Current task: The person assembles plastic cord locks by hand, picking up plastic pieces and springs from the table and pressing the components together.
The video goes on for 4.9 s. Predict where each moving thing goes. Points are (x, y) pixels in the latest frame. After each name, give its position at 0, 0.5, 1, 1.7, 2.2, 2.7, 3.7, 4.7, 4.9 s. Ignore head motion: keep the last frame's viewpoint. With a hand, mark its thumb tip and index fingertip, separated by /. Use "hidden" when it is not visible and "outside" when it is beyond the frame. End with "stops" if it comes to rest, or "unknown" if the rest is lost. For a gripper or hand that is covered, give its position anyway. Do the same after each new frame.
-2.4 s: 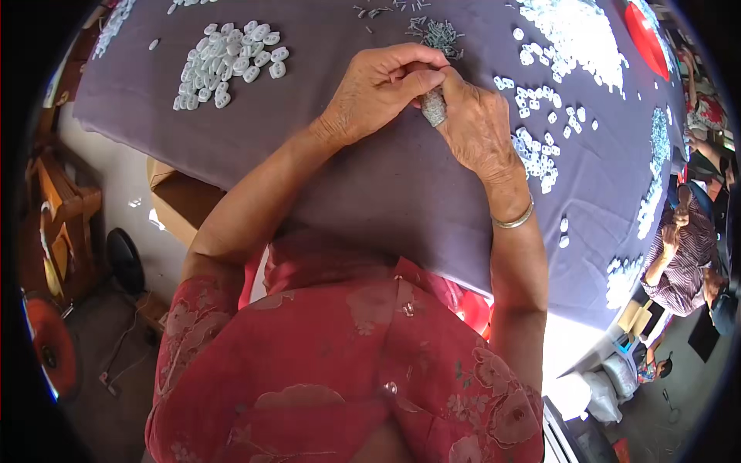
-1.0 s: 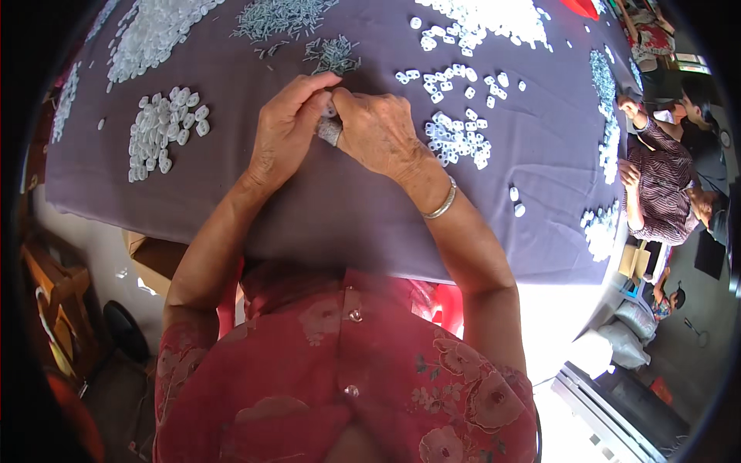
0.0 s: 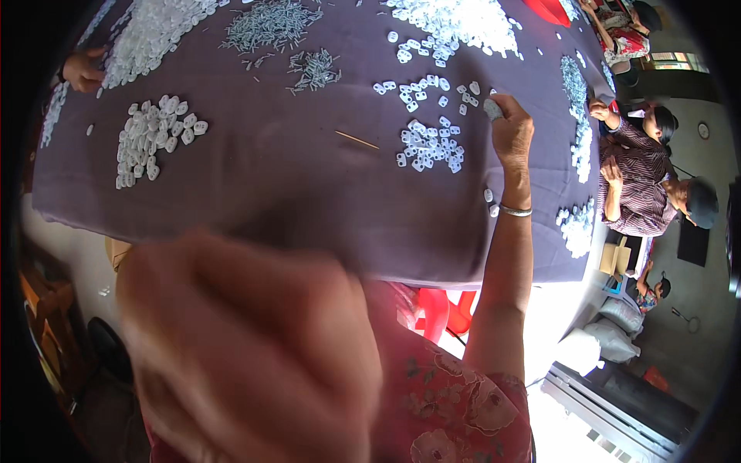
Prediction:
white cord lock plunger: hidden hidden (436, 84) (358, 105) (355, 108) (351, 106) hidden (278, 91) (278, 90)
left hand: (289, 444)/(317, 417) outside (257, 425)/(278, 420) (335, 103)/(343, 87) (348, 115)/(351, 102) (340, 107)/(347, 99) (341, 110)/(348, 102) (273, 90)/(274, 82) (273, 91)/(271, 79)
right hand: (492, 106)/(491, 96) (473, 97)/(474, 88) (444, 86)/(446, 81) (364, 106)/(369, 87) (371, 111)/(363, 91) (369, 106)/(358, 93) (351, 123)/(353, 112) (324, 95)/(322, 87) (310, 94)/(314, 84)

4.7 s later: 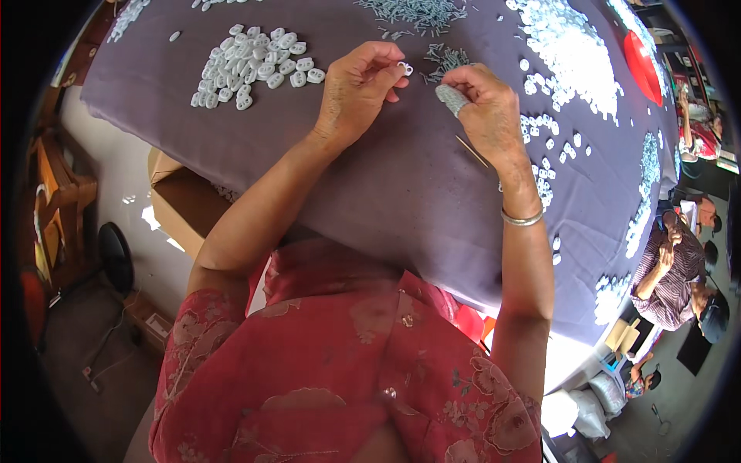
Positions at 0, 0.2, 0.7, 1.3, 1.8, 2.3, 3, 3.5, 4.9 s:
white cord lock plunger: (405, 69) (405, 69) (414, 77) (479, 120) (477, 127) (477, 127) (477, 128) (477, 130) (467, 128)
left hand: (401, 67)/(403, 59) (401, 68)/(402, 55) (407, 75)/(405, 55) (478, 120)/(481, 90) (475, 127)/(478, 97) (475, 130)/(476, 96) (474, 130)/(479, 99) (475, 131)/(480, 100) (467, 131)/(466, 89)
right hand: (446, 91)/(447, 83) (431, 85)/(437, 76) (436, 91)/(440, 84) (498, 114)/(491, 107) (492, 118)/(484, 103) (490, 118)/(483, 105) (493, 121)/(484, 108) (490, 125)/(484, 113) (463, 125)/(473, 118)

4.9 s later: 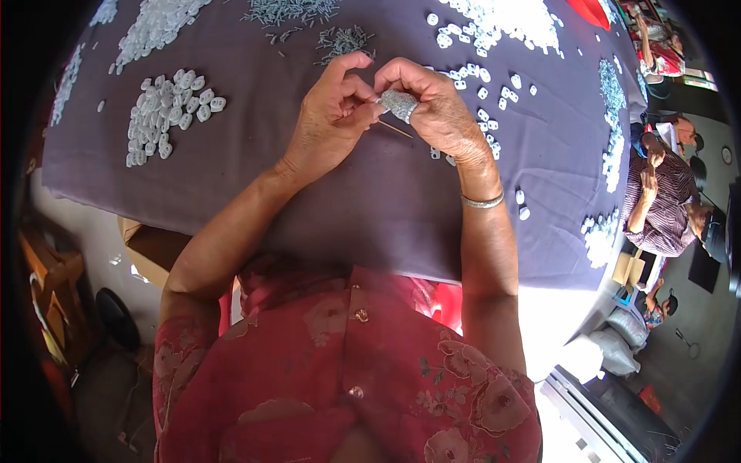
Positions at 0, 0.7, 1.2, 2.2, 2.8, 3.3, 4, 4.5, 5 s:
white cord lock plunger: (380, 104) (382, 94) (381, 90) (365, 74) (371, 77) (375, 81) stops
small metal spring: (381, 100) (389, 87) (388, 82) (369, 64) (376, 68) (380, 72) (379, 76) (382, 79) hidden
white cord lock shell: hidden hidden hidden (392, 117) (388, 87) (384, 61) (380, 66) (383, 68) (380, 74)
left hand: (381, 107)/(370, 64) (383, 95)/(387, 87) (383, 93)/(384, 83) (364, 75)/(368, 66) (369, 80)/(372, 64) (374, 81)/(373, 60) (372, 88)/(372, 61) stops
right hand: (372, 103)/(383, 91) (501, 78)/(495, 62) (494, 79)/(493, 70) (442, 94)/(433, 81) (399, 122)/(403, 113) (397, 60)/(391, 53) (397, 68)/(389, 58) (402, 74)/(390, 60) (391, 76)/(386, 65)

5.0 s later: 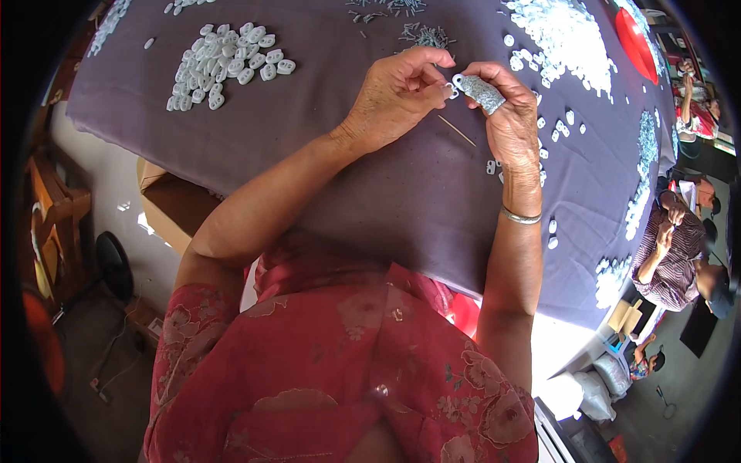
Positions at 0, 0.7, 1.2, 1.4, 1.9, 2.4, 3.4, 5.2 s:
white cord lock plunger: (452, 90) (443, 78) (446, 78) (442, 84) hidden hidden hidden hidden
white cord lock shell: (460, 81) (452, 77) (456, 80) (451, 83) (447, 90) (438, 94) hidden hidden
left hand: (448, 94)/(455, 68) (442, 79)/(444, 57) (443, 77)/(452, 59) (443, 71)/(450, 56) (442, 82)/(450, 64) (429, 86)/(442, 75) (420, 88)/(429, 74) (417, 77)/(429, 91)
right hand: (466, 85)/(463, 74) (442, 92)/(449, 66) (443, 90)/(452, 68) (439, 94)/(449, 69) (432, 96)/(442, 82) (424, 98)/(433, 82) (413, 104)/(432, 101) (392, 119)/(392, 97)

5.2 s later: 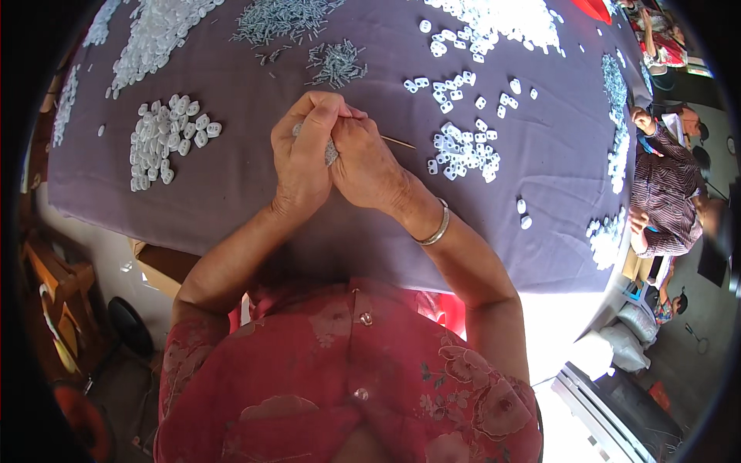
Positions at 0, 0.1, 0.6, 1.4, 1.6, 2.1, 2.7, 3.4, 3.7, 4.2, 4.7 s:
white cord lock plunger: hidden hidden hidden hidden hidden hidden (387, 96) (371, 107) (365, 99) (365, 101) hidden
left hand: (326, 105)/(343, 113) (327, 101)/(345, 111) (326, 98)/(333, 83) (197, 125)/(191, 109) (242, 104)/(238, 84) (371, 124)/(374, 105) (358, 108)/(362, 95) (367, 112)/(369, 100) (356, 101)/(363, 93) (355, 102)/(365, 94) (358, 111)/(369, 98)
right hand: (321, 149)/(316, 127) (320, 142)/(317, 120) (330, 124)/(331, 97) (538, 80)/(532, 65) (541, 89)/(532, 75) (477, 81)/(463, 70) (401, 92)/(388, 80) (395, 96)/(384, 80) (376, 107)/(369, 100) (374, 112)/(368, 103) (368, 125)/(364, 105)

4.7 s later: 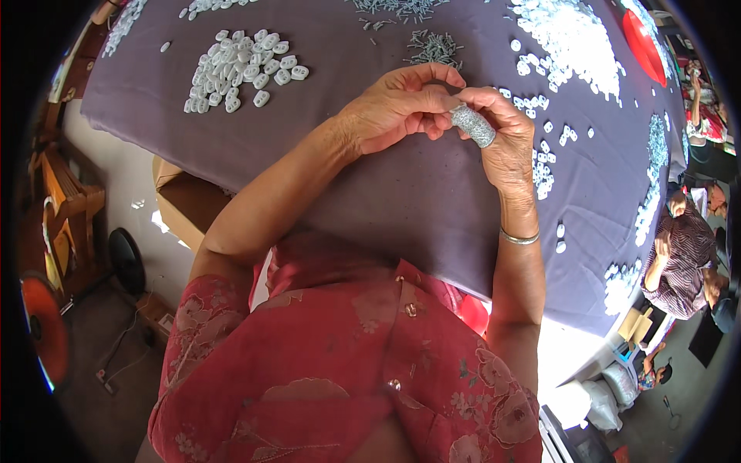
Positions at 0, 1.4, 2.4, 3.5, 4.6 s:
white cord lock plunger: hidden outside (457, 92) (458, 110) (457, 110)
small metal spring: hidden hidden (468, 92) (463, 107) hidden
left hand: (454, 99)/(462, 92) (355, 4)/outside (454, 99)/(455, 93) (455, 115)/(469, 68) (453, 114)/(469, 68)
right hand: (458, 114)/(457, 96) (405, 34)/(394, 26) (477, 83)/(471, 75) (466, 93)/(458, 87) (461, 97)/(458, 94)

